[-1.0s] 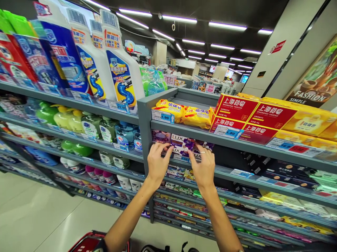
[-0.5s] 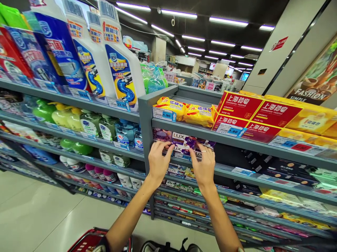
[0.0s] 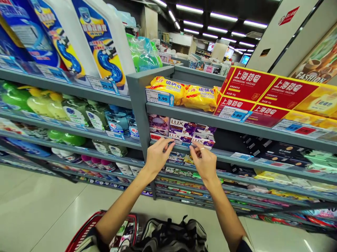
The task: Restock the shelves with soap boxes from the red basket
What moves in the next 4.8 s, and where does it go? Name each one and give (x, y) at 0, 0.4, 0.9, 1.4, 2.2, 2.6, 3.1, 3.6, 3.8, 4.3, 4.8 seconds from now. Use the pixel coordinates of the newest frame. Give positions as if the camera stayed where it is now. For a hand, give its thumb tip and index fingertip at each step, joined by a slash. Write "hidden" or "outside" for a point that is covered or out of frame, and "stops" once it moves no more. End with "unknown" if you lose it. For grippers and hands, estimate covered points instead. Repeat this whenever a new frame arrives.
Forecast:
left hand: (174, 143)/(175, 141) (175, 141)/(176, 140) (173, 140)/(172, 135) (172, 135)/(171, 133) (135, 130)/(133, 126) (145, 123)/(139, 113) (150, 117)/(146, 114) (150, 114)/(145, 113) stops
right hand: (192, 148)/(192, 142) (189, 144)/(189, 142) (193, 143)/(194, 141) (190, 137)/(193, 134) (185, 143)/(187, 137) (158, 131)/(163, 117) (163, 127)/(167, 118) stops

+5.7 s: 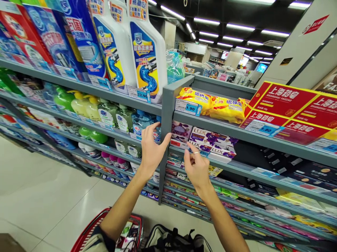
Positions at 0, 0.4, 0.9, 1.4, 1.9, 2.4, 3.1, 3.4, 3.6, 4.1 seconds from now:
left hand: (168, 133)/(162, 124) (170, 137)/(165, 131) (171, 138)/(167, 133) stops
right hand: (187, 152)/(187, 143) (180, 150)/(182, 140) (177, 154)/(187, 141) (177, 155)/(184, 141) (191, 155)/(191, 145) (181, 153)/(185, 140) (177, 152)/(183, 141) (176, 154)/(187, 141) (173, 153)/(188, 141) (172, 154)/(187, 141)

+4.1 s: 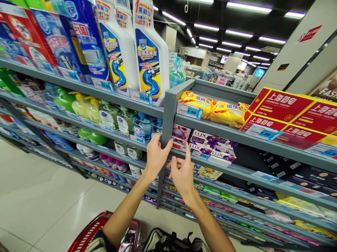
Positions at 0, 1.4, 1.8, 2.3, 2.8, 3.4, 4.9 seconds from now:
left hand: (170, 139)/(168, 137) (173, 139)/(169, 138) (173, 139)/(169, 138) (172, 139)/(169, 138) (172, 139)/(168, 136) (167, 147)/(161, 140) (184, 199)/(186, 206)
right hand: (172, 157)/(187, 143) (193, 169)/(204, 156) (181, 160)/(188, 144) (199, 160)/(214, 148) (202, 158)/(214, 147) (229, 170)/(237, 161) (229, 195)/(227, 191)

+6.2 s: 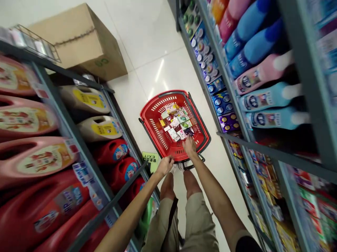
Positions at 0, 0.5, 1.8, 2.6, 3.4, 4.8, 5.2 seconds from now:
right hand: (185, 142)/(187, 137) (186, 133)/(189, 128) unknown

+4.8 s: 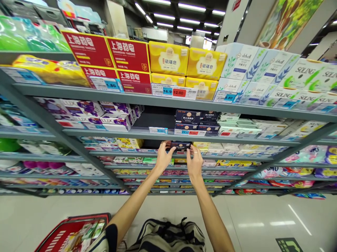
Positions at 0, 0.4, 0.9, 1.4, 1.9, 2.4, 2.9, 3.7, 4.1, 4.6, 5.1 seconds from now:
left hand: (174, 146)/(172, 142) (176, 145)/(173, 141) (176, 146)/(176, 142) (177, 147)/(176, 142) (176, 146)/(176, 142) (176, 153)/(176, 151) (178, 153)/(179, 152) (178, 152)/(179, 153) (178, 155)/(179, 152) (173, 148)/(172, 145) (175, 148)/(175, 147)
right hand: (189, 151)/(189, 145) (187, 155)/(188, 147) (188, 156)/(189, 147) (189, 156)/(189, 147) (189, 157)/(189, 148) (190, 154)/(190, 152) (190, 153)/(189, 153) (190, 153)/(189, 153) (189, 155)/(188, 152) (192, 153)/(192, 147) (191, 146)/(190, 142)

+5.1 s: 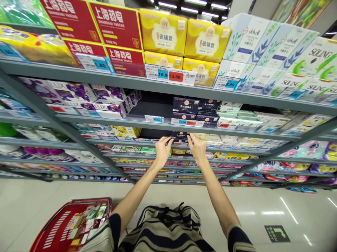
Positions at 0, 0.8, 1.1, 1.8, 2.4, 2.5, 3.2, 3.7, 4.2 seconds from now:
left hand: (172, 139)/(173, 137) (172, 139)/(171, 138) (185, 147)/(184, 142) (193, 148)/(191, 140) (194, 151)/(190, 139) (194, 151)/(190, 139) (195, 150)/(191, 140) (179, 137)/(174, 132) (176, 136)/(174, 133)
right hand: (189, 137)/(188, 133) (191, 139)/(191, 136) (207, 142)/(210, 137) (204, 142)/(203, 139) stops

